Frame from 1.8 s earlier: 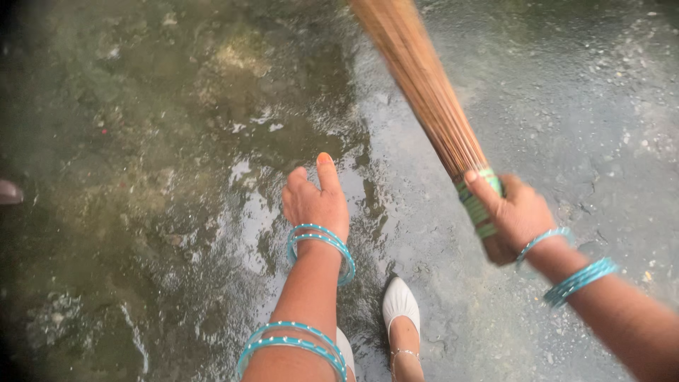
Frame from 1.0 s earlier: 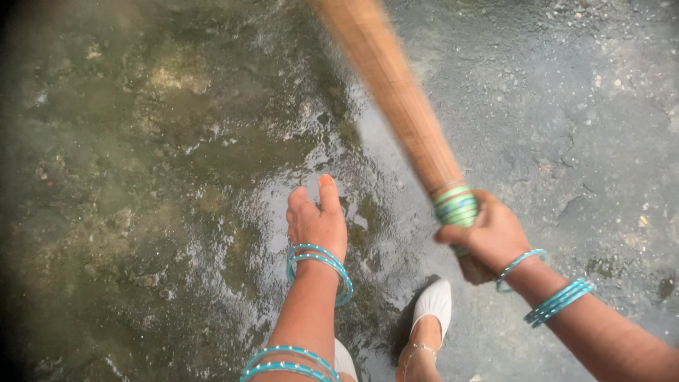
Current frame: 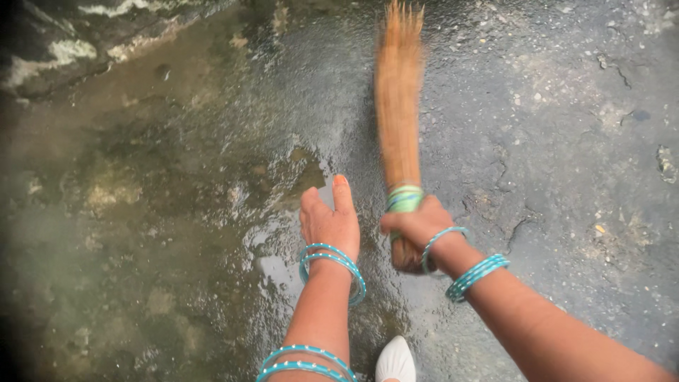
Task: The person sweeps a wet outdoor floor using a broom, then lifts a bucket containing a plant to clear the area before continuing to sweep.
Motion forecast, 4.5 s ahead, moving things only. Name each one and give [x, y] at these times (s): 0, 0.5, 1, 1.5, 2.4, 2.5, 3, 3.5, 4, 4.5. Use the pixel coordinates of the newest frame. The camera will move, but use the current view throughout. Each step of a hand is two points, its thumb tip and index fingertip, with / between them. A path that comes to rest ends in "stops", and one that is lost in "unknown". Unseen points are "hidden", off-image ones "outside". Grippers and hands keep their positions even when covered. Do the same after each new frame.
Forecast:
brown stick broom with green binding: [399, 129] [413, 86] [318, 75] [395, 51] [369, 77] [319, 89] [302, 117] [248, 150] [279, 127] [173, 173]
left hand: [341, 177]/[309, 189] [369, 130]/[329, 141] [302, 70]/[267, 79] [325, 64]/[289, 71] [314, 92]/[275, 98] [304, 99]/[266, 105] [284, 143]/[245, 153] [230, 180]/[197, 195] [164, 208]/[150, 222] [84, 233]/[82, 245]
right hand: [384, 228]/[417, 212] [416, 187]/[444, 167] [344, 162]/[366, 141] [385, 114]/[403, 116] [347, 144]/[362, 146] [314, 173]/[349, 161] [367, 226]/[386, 188] [294, 234]/[319, 198] [273, 198]/[295, 191] [231, 276]/[256, 237]

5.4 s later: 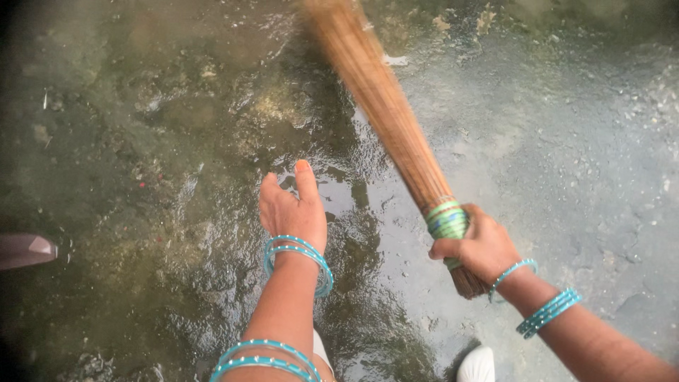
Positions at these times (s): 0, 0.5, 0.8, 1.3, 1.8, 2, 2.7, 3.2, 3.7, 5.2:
brown stick broom with green binding: [398, 133] [276, 145] [260, 139] [179, 161] [99, 133] [108, 161] [209, 16] [164, 59] [109, 63] outside
left hand: [301, 161]/[268, 177] [225, 181]/[198, 199] [208, 177]/[186, 198] [170, 188]/[143, 210] [159, 177]/[154, 192] [145, 178]/[147, 200] [131, 118]/[141, 149] [129, 116]/[140, 151] [110, 97]/[125, 135] outside/[34, 78]
right hand: [435, 252]/[455, 222] [274, 247]/[307, 226] [292, 259]/[319, 227] [186, 254]/[239, 231] [185, 266]/[224, 223] [224, 261]/[255, 220] [248, 78]/[293, 79] [245, 92]/[287, 88] [182, 112]/[230, 100] [50, 29]/[122, 42]

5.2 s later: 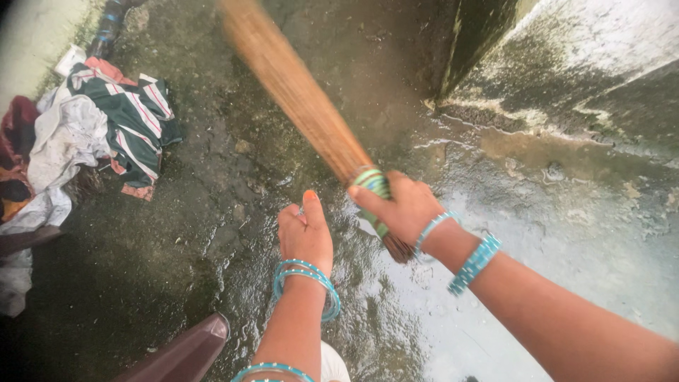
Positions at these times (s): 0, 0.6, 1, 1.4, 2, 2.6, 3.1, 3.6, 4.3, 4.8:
brown stick broom with green binding: [316, 122] [381, 98] [393, 117] [403, 133] [402, 150] [406, 186] [457, 232] [543, 308] [591, 327] outside
left hand: [308, 188]/[293, 205] [301, 191]/[291, 208] [321, 185]/[316, 204] [316, 166]/[310, 186] [323, 175]/[311, 193] [376, 194]/[358, 213] [454, 237]/[415, 244] [526, 274]/[473, 268] [617, 340]/[548, 311] [664, 380]/[596, 350]
right hand: [354, 195]/[385, 193] [391, 156]/[417, 170] [434, 189]/[461, 200] [372, 187]/[389, 207] [363, 222]/[385, 224] [406, 283]/[430, 263] outside/[522, 341] outside outside outside

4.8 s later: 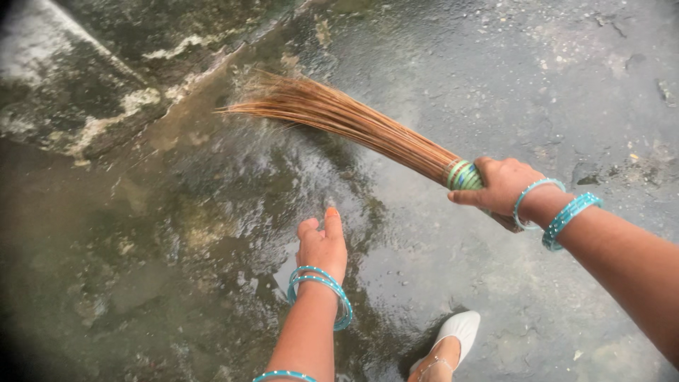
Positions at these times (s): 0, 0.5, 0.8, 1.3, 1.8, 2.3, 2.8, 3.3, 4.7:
brown stick broom with green binding: [377, 135] [459, 81] [449, 112] [606, 146] [539, 201] outside outside [646, 233] outside
left hand: [331, 212]/[314, 223] [392, 175]/[365, 189] [422, 181]/[390, 193] [512, 172]/[468, 180] [608, 202]/[550, 197] [650, 200]/[588, 195] outside/[624, 203] outside/[637, 212] outside
right hand: [451, 199]/[478, 177] [480, 141]/[498, 153] [474, 199]/[488, 196] [607, 199]/[622, 214] [622, 308]/[629, 292] outside outside outside outside

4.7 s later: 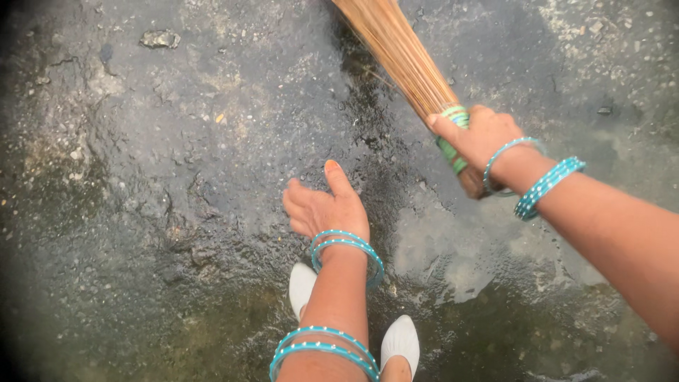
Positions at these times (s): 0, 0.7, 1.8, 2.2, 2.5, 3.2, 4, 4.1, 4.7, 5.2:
brown stick broom with green binding: [412, 69] [302, 68] [374, 0] outside outside outside [601, 40] [589, 0] [651, 234] [641, 112]
left hand: [331, 164]/[289, 182] [301, 94]/[256, 109] [383, 9]/[329, 32] outside/[389, 4] outside/[451, 9] outside outside/[516, 0] outside [593, 73]/[540, 80] [596, 92]/[541, 87]
right hand: [431, 123]/[467, 131] [357, 114]/[397, 111] [446, 78]/[474, 78] [535, 53]/[567, 60] [625, 64]/[597, 104] [515, 35]/[525, 40] [524, 53]/[508, 68] [515, 42]/[508, 61] [587, 196]/[576, 208] [565, 182]/[580, 187]

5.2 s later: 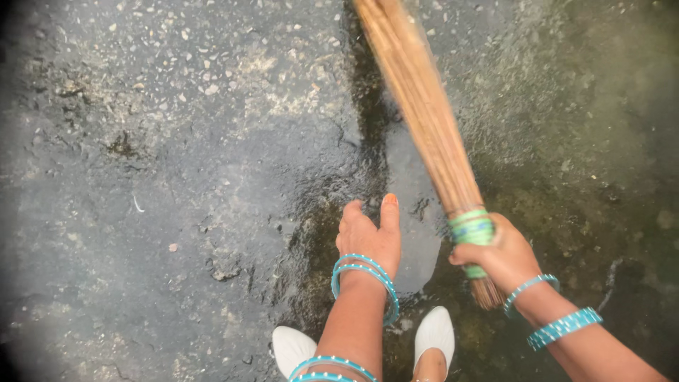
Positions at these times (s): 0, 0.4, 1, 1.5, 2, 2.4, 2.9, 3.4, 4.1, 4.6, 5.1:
brown stick broom with green binding: [432, 133] [609, 161] [466, 98] [634, 137] [391, 25] [587, 73] [378, 28] [504, 105] [575, 213] [418, 205] [442, 261]
left hand: [393, 198]/[353, 203] [445, 162]/[399, 171] [459, 151]/[408, 164] [431, 124]/[388, 142] [399, 78]/[358, 102] [399, 61]/[360, 85] [395, 69]/[353, 88] [393, 93]/[351, 108] [441, 177]/[396, 176] [416, 231]/[368, 216] [361, 246]/[325, 226]
right hand: [454, 255]/[465, 230] [534, 186]/[536, 194] [513, 225]/[527, 192] [561, 176]/[565, 179] [437, 138]/[453, 112] [518, 137]/[525, 142] [421, 144]/[439, 125] [427, 172]/[433, 178] [483, 302]/[494, 301] [421, 349]/[439, 319] [347, 325]/[360, 324]

